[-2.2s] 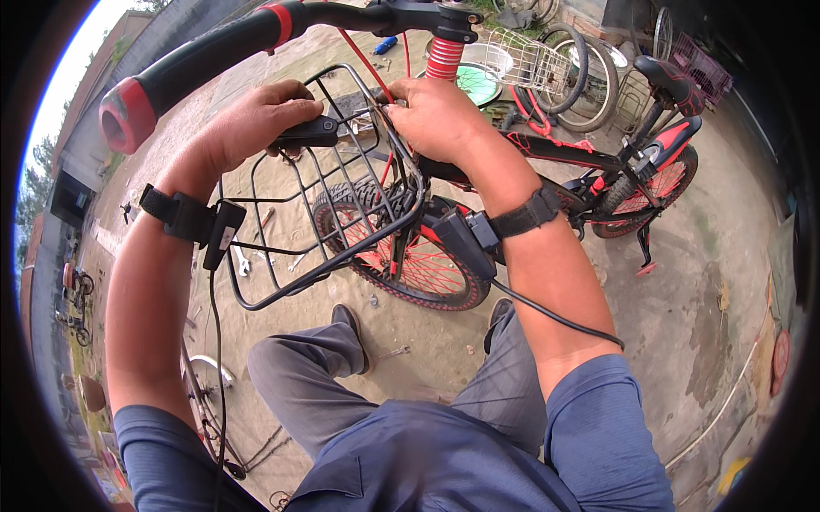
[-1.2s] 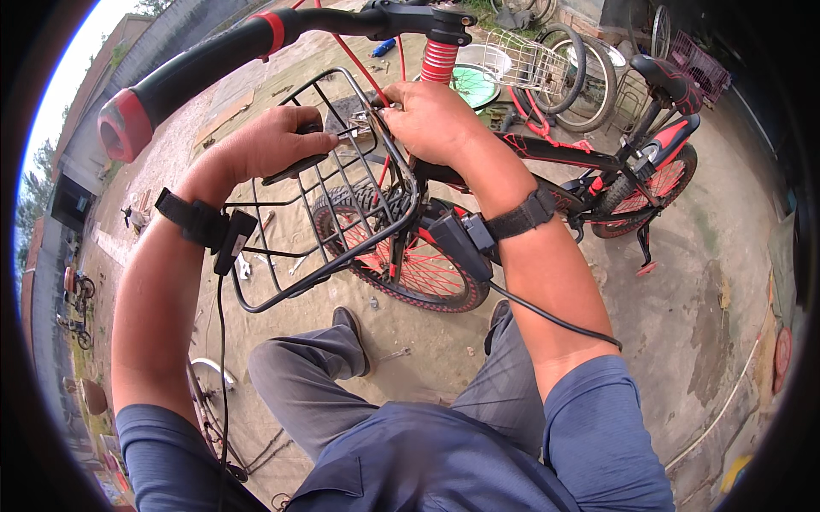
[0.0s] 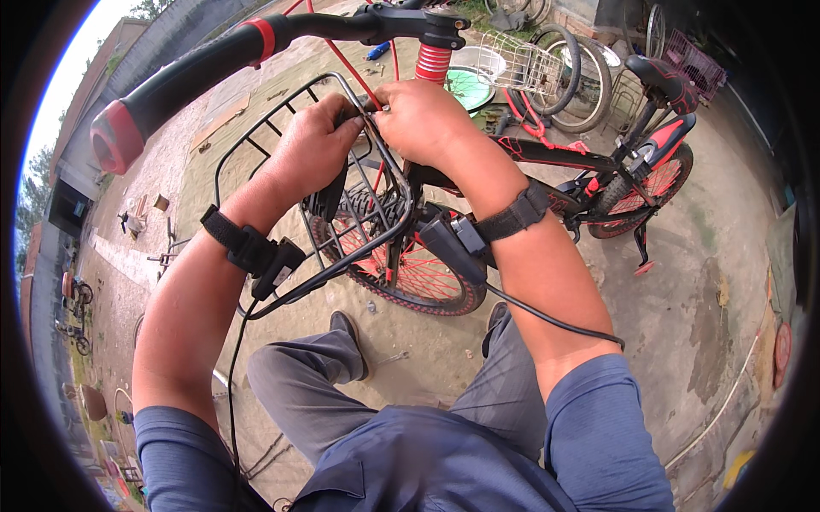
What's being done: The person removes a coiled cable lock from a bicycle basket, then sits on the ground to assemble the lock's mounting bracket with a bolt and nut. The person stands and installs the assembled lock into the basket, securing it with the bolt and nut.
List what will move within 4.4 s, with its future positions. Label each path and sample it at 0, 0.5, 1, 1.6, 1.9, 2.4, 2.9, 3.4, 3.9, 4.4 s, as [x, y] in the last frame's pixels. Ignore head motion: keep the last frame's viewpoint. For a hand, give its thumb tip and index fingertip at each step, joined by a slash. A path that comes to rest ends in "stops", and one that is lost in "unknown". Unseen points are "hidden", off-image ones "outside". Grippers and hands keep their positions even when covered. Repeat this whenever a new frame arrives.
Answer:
right hand: [382, 115]/[375, 107] [383, 119]/[377, 109] [384, 124]/[375, 109] [383, 123]/[375, 111] [365, 121]/[370, 125] [360, 132]/[381, 125] [359, 132]/[381, 123] [360, 136]/[379, 120] stops

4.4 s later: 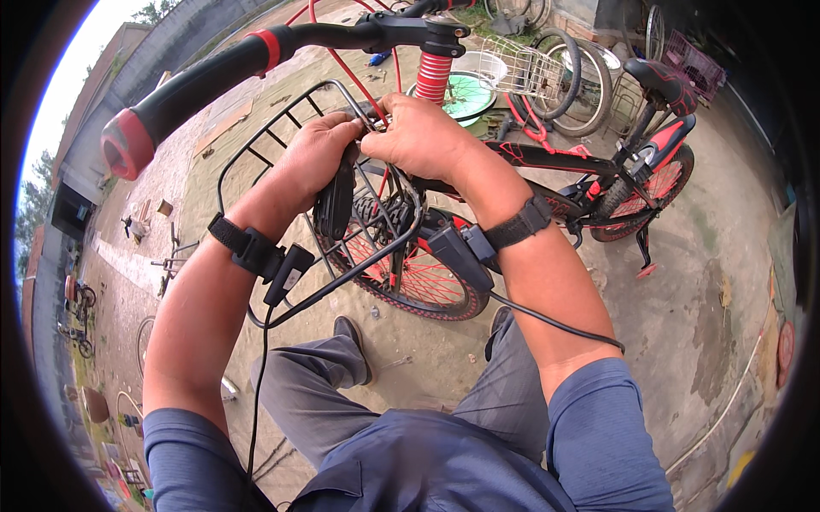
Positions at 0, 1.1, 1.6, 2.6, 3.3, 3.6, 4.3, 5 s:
left hand: [363, 123]/[369, 128] [359, 125]/[364, 143] [355, 124]/[360, 133] [351, 124]/[356, 133] stops

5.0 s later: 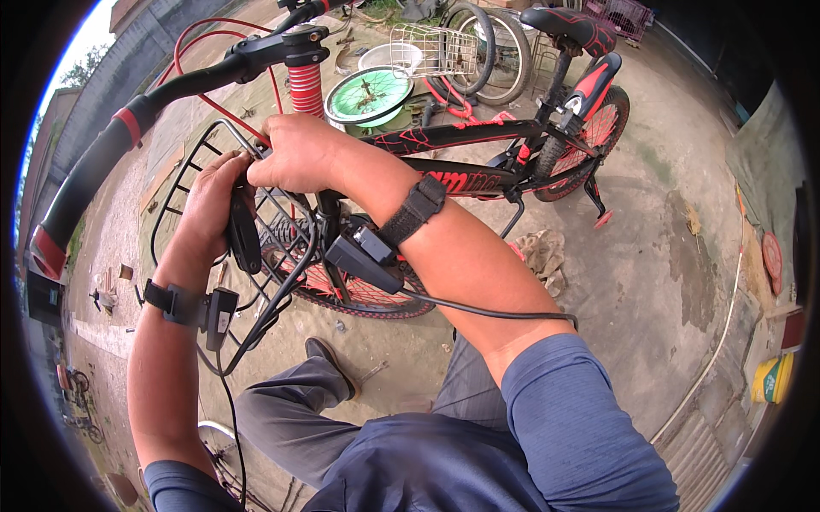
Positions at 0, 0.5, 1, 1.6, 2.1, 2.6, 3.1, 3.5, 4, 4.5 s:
black wire bicycle basket: [236, 238] [236, 238] [237, 238] [236, 238] [236, 238] [241, 234] [246, 230] [250, 247] [255, 281] [271, 338]
black folding hex key tool: [243, 236] [243, 237] [243, 237] [242, 237] [245, 236] [242, 243] [237, 255] [230, 283] [247, 335] [261, 381]
left hand: [248, 157]/[254, 164] [246, 157]/[255, 167] [246, 154]/[254, 167] [242, 153]/[252, 171] [243, 157]/[255, 165] [241, 165]/[253, 171] [227, 176]/[240, 176] [212, 210]/[226, 208] [211, 271]/[222, 267] [221, 322]/[233, 328]
right hand: [256, 174]/[276, 154] [254, 178]/[275, 152] [256, 176]/[273, 150] [256, 176]/[275, 151] [255, 169]/[274, 153] [269, 152]/[269, 161] [264, 144]/[279, 153] [266, 147]/[276, 153] [274, 145]/[284, 144] [276, 144]/[286, 144]

